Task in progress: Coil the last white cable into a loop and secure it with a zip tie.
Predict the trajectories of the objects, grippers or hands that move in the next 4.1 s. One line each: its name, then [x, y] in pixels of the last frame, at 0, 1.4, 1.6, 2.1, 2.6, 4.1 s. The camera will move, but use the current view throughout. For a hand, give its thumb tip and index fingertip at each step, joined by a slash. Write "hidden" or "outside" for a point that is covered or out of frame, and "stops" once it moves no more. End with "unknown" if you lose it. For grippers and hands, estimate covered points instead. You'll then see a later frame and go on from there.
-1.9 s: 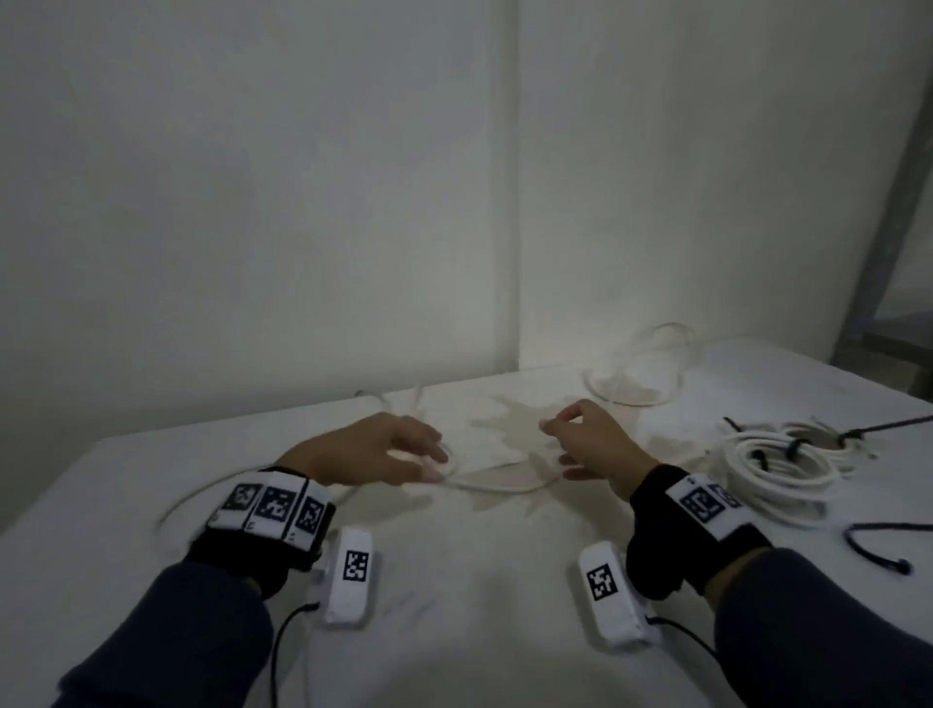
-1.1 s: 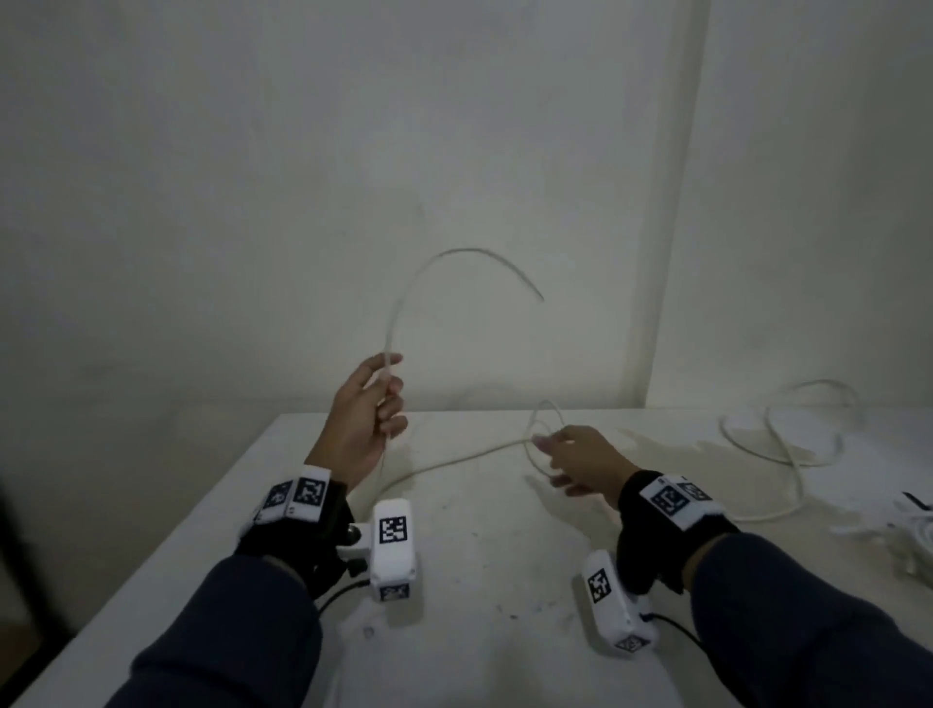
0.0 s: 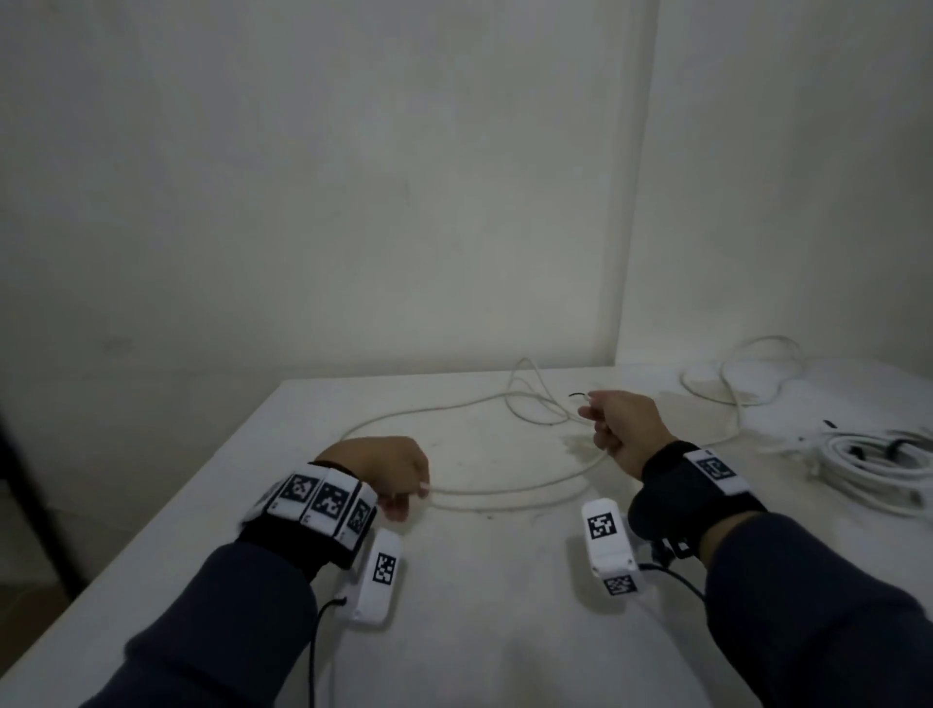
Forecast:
long white cable: [525, 485] [501, 424] [506, 421] [499, 488] [500, 440] [491, 477]
left hand: [415, 486]/[418, 500] [487, 432]/[496, 454] [488, 440]/[507, 459] [505, 456]/[514, 460] [473, 426]/[477, 424] [485, 425]/[512, 439]
right hand: [594, 404]/[588, 398] [506, 418]/[503, 414] [516, 416]/[507, 417] [502, 444]/[496, 454] [482, 483]/[488, 420] [489, 433]/[502, 421]

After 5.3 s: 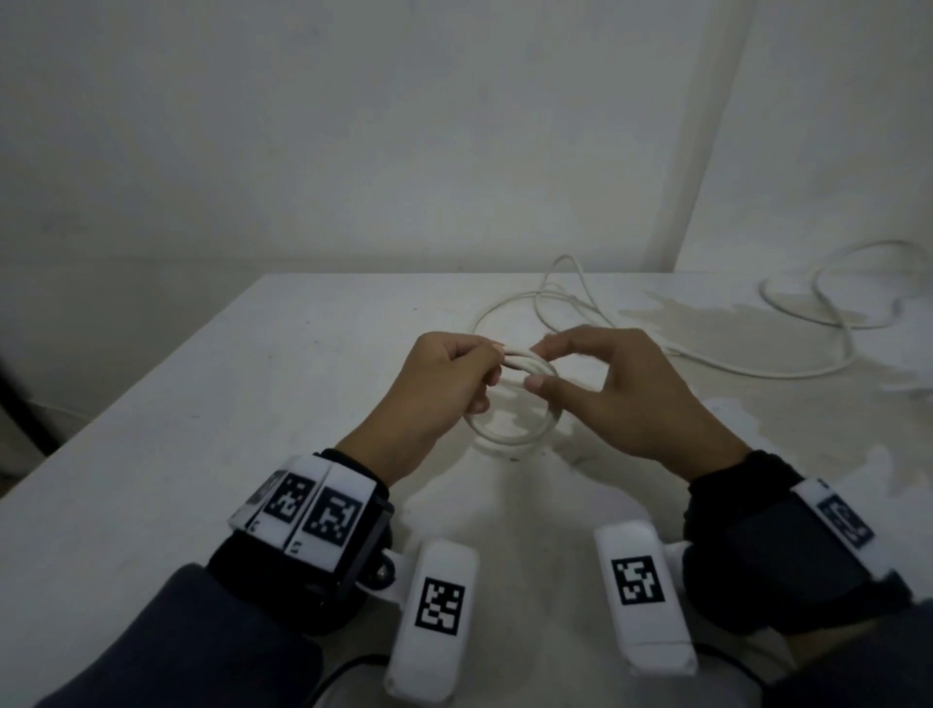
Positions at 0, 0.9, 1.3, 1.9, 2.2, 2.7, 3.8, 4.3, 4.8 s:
long white cable: [518, 391] [519, 392] [533, 362] [619, 361] [596, 374] [549, 385] [530, 399] [520, 375] [521, 364]
left hand: [496, 351]/[516, 371] [513, 334]/[520, 351] [530, 379]/[527, 425] [521, 412]/[533, 376] [530, 433]/[532, 389] [503, 356]/[518, 320] [519, 348]/[546, 348] [498, 317]/[528, 322] [493, 307]/[524, 304]
right hand: [524, 380]/[529, 364] [528, 338]/[529, 347] [563, 302]/[573, 318] [684, 329]/[683, 323] [643, 344]/[661, 345] [570, 346]/[593, 346] [547, 330]/[542, 351] [543, 332]/[557, 362] [551, 316]/[542, 355]

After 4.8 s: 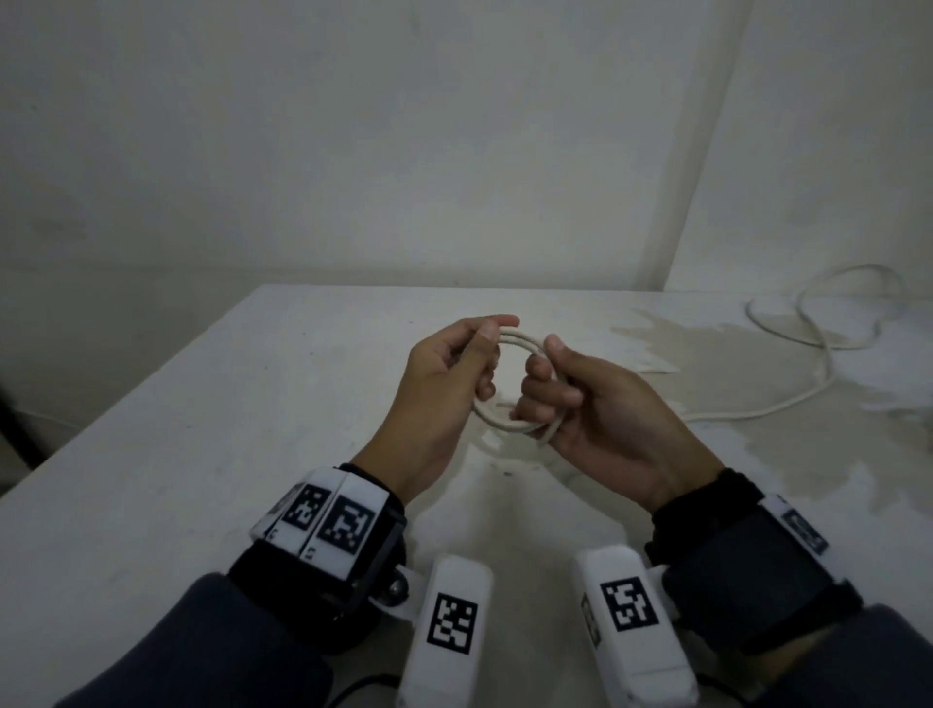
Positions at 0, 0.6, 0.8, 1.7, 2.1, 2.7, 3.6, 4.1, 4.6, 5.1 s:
long white cable: [516, 380] [578, 325] [605, 324] [610, 333] [545, 353] [530, 404] [523, 436] [521, 428] [508, 393] [512, 387]
left hand: [490, 323]/[520, 321] [542, 373]/[524, 370] [513, 360]/[505, 410] [528, 372]/[561, 393] [474, 332]/[483, 307] [481, 328]/[481, 345] [515, 355]/[525, 397] [512, 351]/[531, 375] [495, 346]/[523, 340] [491, 335]/[514, 321]
right hand: [546, 333]/[537, 371] [633, 297]/[629, 323] [662, 297]/[661, 319] [670, 309]/[665, 328] [602, 307]/[590, 339] [547, 345]/[581, 366] [513, 371]/[531, 377] [518, 348]/[540, 351] [550, 338]/[542, 363] [560, 327]/[552, 357]

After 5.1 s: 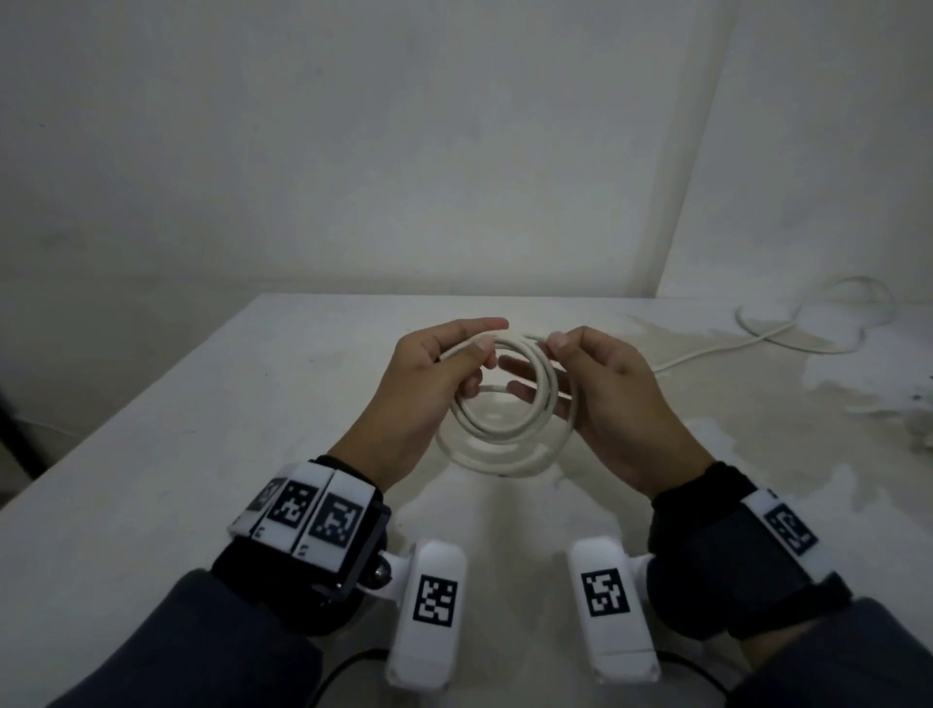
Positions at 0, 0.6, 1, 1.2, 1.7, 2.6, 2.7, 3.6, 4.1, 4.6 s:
long white cable: [506, 391] [516, 405] [537, 395] [586, 368] [570, 364] [513, 404] [513, 404] [535, 403] [522, 415] [551, 403]
left hand: [485, 341]/[508, 327] [493, 352]/[509, 339] [502, 353]/[525, 341] [501, 359]/[524, 383] [456, 362]/[474, 367] [481, 348]/[512, 347] [468, 345]/[502, 348] [477, 369]/[489, 387] [457, 354]/[471, 371] [466, 395]/[485, 387]
right hand: [552, 333]/[543, 361] [542, 340]/[520, 377] [568, 328]/[562, 366] [635, 316]/[626, 347] [624, 320]/[613, 347] [539, 343]/[512, 350] [542, 331]/[520, 358] [562, 353]/[579, 354] [555, 326]/[530, 390] [588, 347]/[597, 374]

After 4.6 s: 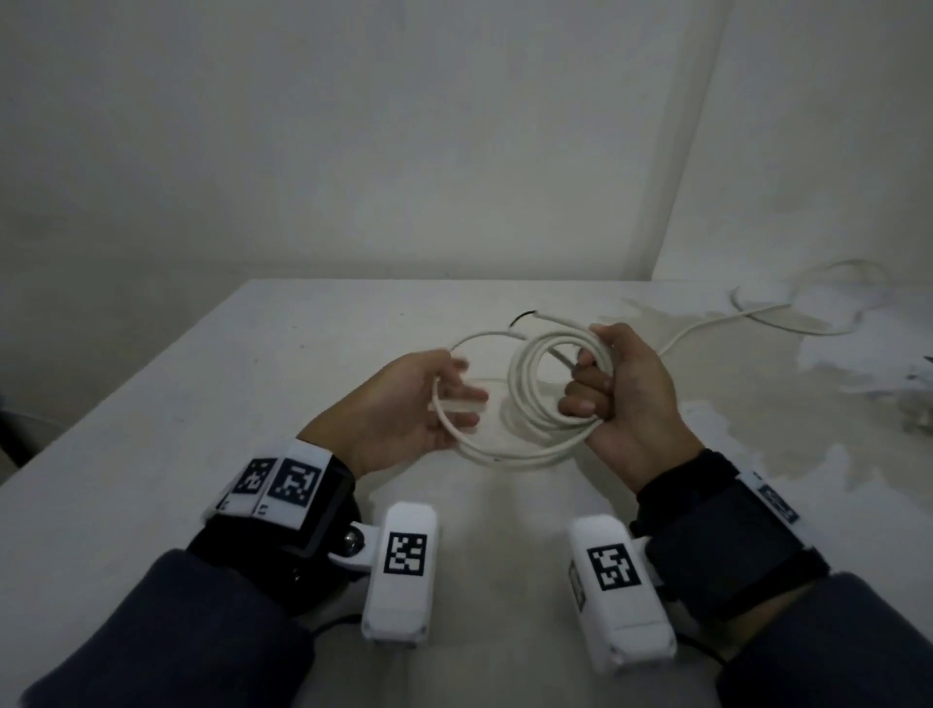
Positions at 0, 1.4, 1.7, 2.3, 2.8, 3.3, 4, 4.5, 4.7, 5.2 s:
long white cable: [545, 387] [515, 394] [516, 392] [524, 409] [525, 412] [424, 366] [438, 353] [450, 372] [454, 369] [500, 315]
left hand: [459, 380]/[478, 371] [494, 339]/[519, 342] [446, 312]/[504, 338] [500, 378]/[533, 342] [522, 328]/[533, 357] [407, 300]/[395, 352] [392, 287]/[390, 324] [405, 293]/[420, 341] [411, 296]/[434, 344] [528, 386]/[548, 419]
right hand: [583, 329]/[592, 357] [528, 332]/[516, 310] [535, 330]/[522, 334] [525, 341]/[516, 348] [524, 324]/[508, 328] [531, 302]/[522, 303] [472, 365]/[471, 314] [476, 319]/[446, 376] [468, 321]/[475, 367] [565, 266]/[560, 312]

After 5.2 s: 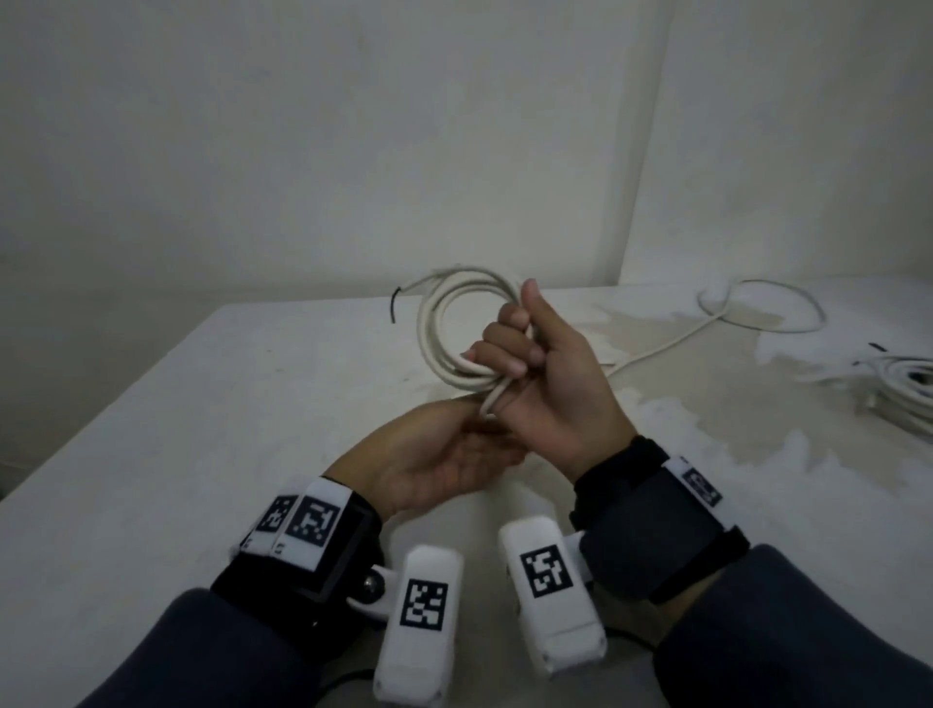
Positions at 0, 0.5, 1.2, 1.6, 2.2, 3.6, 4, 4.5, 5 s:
long white cable: [471, 328] [478, 349] [473, 360] [473, 368] [452, 372] [455, 391] [436, 397] [432, 384] [448, 366]
left hand: [503, 395]/[523, 426] [446, 350]/[442, 327] [429, 340]/[440, 333] [443, 326]/[466, 331] [424, 333]/[448, 329] [444, 321]/[455, 354] [438, 330]/[448, 348] [407, 315]/[430, 323] [393, 302]/[445, 350]
right hand: [529, 278]/[526, 323] [523, 309]/[506, 334] [510, 325]/[494, 315] [501, 334]/[492, 322] [481, 365]/[450, 323] [473, 351]/[444, 329] [457, 361]/[463, 347] [455, 352]/[463, 351] [478, 314]/[475, 348]

